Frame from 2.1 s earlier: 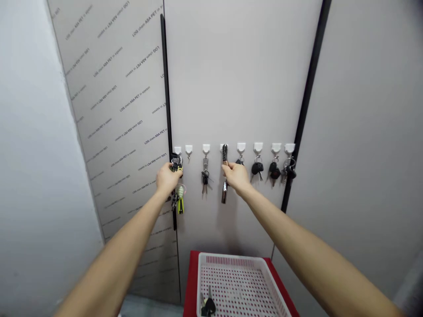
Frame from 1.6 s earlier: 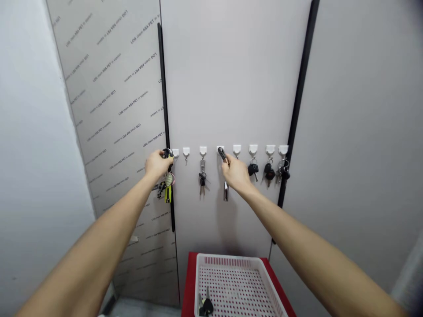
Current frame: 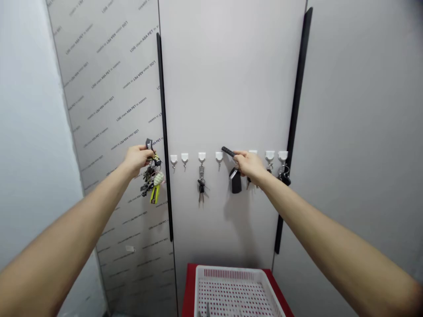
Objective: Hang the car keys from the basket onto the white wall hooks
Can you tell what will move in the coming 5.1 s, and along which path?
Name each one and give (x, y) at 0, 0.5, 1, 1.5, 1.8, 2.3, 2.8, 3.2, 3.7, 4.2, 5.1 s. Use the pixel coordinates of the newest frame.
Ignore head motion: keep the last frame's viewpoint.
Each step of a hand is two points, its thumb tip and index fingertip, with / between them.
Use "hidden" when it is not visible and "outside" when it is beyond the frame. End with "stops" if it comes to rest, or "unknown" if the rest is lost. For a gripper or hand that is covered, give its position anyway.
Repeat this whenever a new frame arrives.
keychain with neon green fob and black strap: (155, 176) (223, 255) (242, 296) (250, 302) (253, 307) stops
black car remote with strap: (235, 176) (239, 266) (248, 293) (259, 300) hidden hidden hidden hidden hidden hidden hidden
keys on silver clip: (201, 185) (201, 185) (201, 185) (201, 185) (202, 181) (200, 174) (212, 206) (224, 298) (223, 308) hidden hidden
black-headed keys with silver blades: (235, 174) (235, 174) (235, 174) (235, 174) (235, 174) (235, 174) (235, 174) (235, 174) (237, 176) (245, 165) (246, 167)
black-headed keys on ring: (251, 181) (251, 181) (251, 181) (251, 181) (251, 181) (267, 162) (248, 271) (259, 297) (259, 297) hidden hidden
bunch of round black keys: (269, 178) (269, 178) (269, 178) (269, 178) (269, 178) (269, 178) (269, 178) (269, 178) (270, 178) (288, 162) hidden
key bunch with brass ornament: (153, 160) (216, 227) (235, 303) (236, 301) (236, 299) (236, 299) (236, 299) (236, 299) hidden hidden hidden
left hand: (154, 156)/(156, 153) (211, 221)/(214, 218) (234, 283)/(244, 278) (232, 303)/(234, 280) (212, 192)/(202, 184) (197, 167)/(197, 166) (211, 197)/(212, 196) (219, 297)/(227, 288) (240, 182)/(229, 177) (241, 166)/(239, 171) (243, 162)/(240, 161)
right hand: (236, 160)/(231, 156) (223, 229)/(216, 221) (243, 276)/(233, 274) (261, 287)/(248, 274) (260, 190)/(261, 182) (265, 164)/(265, 159) (249, 271)/(241, 263) (255, 262)/(250, 247) (269, 181)/(274, 175) (294, 161)/(291, 162) unknown

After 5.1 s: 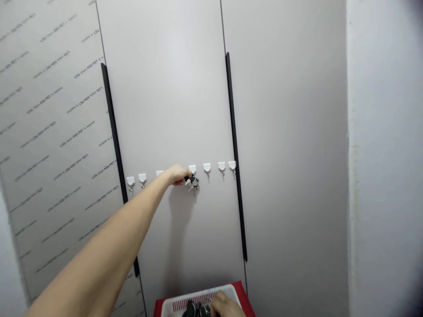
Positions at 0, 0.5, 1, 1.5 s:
black-headed keys with silver blades: (192, 182) (201, 167) (182, 315) outside
left hand: (192, 177)/(188, 177) (197, 163)/(195, 166) outside (175, 275)/(175, 291)

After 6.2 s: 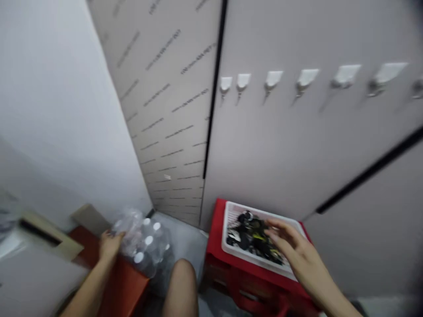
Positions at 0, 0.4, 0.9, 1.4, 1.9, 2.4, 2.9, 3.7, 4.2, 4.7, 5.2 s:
black-headed keys with silver blades: (243, 219) (243, 219) (249, 221) (257, 209) (251, 179) (234, 157) (220, 122) (224, 109) (220, 112) stops
right hand: (273, 235)/(268, 225) (274, 235)/(267, 227) (295, 239)/(287, 237) (286, 215)/(273, 218) (271, 169)/(268, 174) (251, 146)/(246, 145) (229, 104)/(227, 110) (233, 101)/(225, 103) (241, 111)/(235, 109) (266, 212)/(257, 211) (276, 224)/(265, 220)

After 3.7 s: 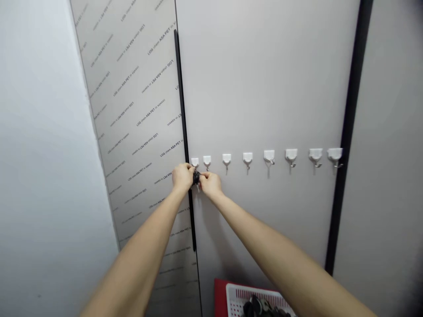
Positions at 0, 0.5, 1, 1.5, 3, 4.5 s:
keys on silver clip: hidden hidden hidden (255, 307) (208, 185) (209, 192)
left hand: (193, 168)/(193, 170) (190, 182)/(191, 182) (249, 306)/(249, 301) outside/(256, 315) (206, 195)/(204, 185) outside
right hand: (200, 176)/(195, 177) (208, 184)/(204, 182) (262, 297)/(253, 296) outside/(265, 312) (208, 172)/(209, 172) outside

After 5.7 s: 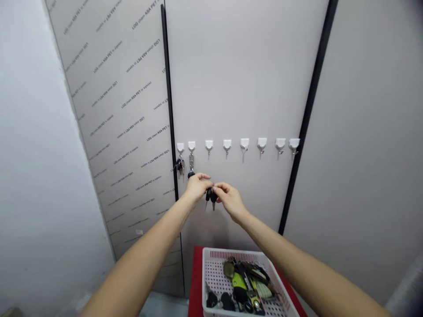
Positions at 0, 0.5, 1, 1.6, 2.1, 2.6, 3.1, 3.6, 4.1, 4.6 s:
keychain with neon green fob and black strap: (245, 282) (245, 282) (245, 282) (245, 282) (245, 277) (245, 271) (232, 211) (232, 190) (231, 192) (229, 193)
black-headed keys on ring: (211, 195) (206, 161) (207, 164) stops
left hand: (212, 186)/(210, 180) (208, 162)/(208, 161) (203, 174)/(203, 169) (235, 271)/(244, 267) (237, 270)/(241, 274) (232, 248)/(234, 241) (235, 209)/(235, 210) (234, 184)/(233, 186) (230, 193)/(230, 191) (223, 207)/(221, 201)
right hand: (214, 189)/(212, 192) (211, 154)/(209, 157) (212, 158)/(209, 161) (253, 275)/(249, 273) (255, 276)/(246, 273) (237, 253)/(238, 261) (225, 175)/(223, 181) (231, 157)/(229, 160) (233, 171)/(231, 175) (248, 265)/(244, 264)

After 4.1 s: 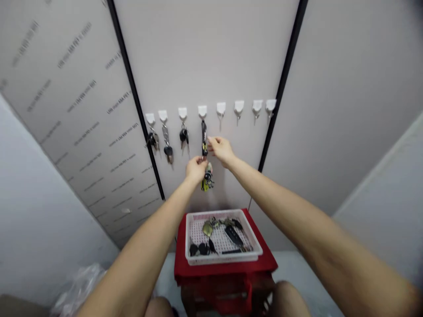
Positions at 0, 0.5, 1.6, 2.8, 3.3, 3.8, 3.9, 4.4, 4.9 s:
black car remote with strap: (233, 236) (233, 236) (233, 236) (233, 236) (233, 236) (230, 237) (230, 234) (222, 212) (206, 190)
key bunch with brass ornament: (210, 227) (212, 230) (222, 187) (221, 140) (222, 144) stops
left hand: (207, 165)/(207, 163) (202, 179)/(200, 173) (223, 190)/(222, 187) (223, 149)/(218, 144) (219, 182)/(217, 177) (225, 233)/(225, 231) (226, 233)/(226, 232) (226, 205)/(228, 206) (207, 185)/(209, 184)
right hand: (208, 142)/(207, 146) (224, 224)/(222, 223) (218, 170)/(220, 173) unknown

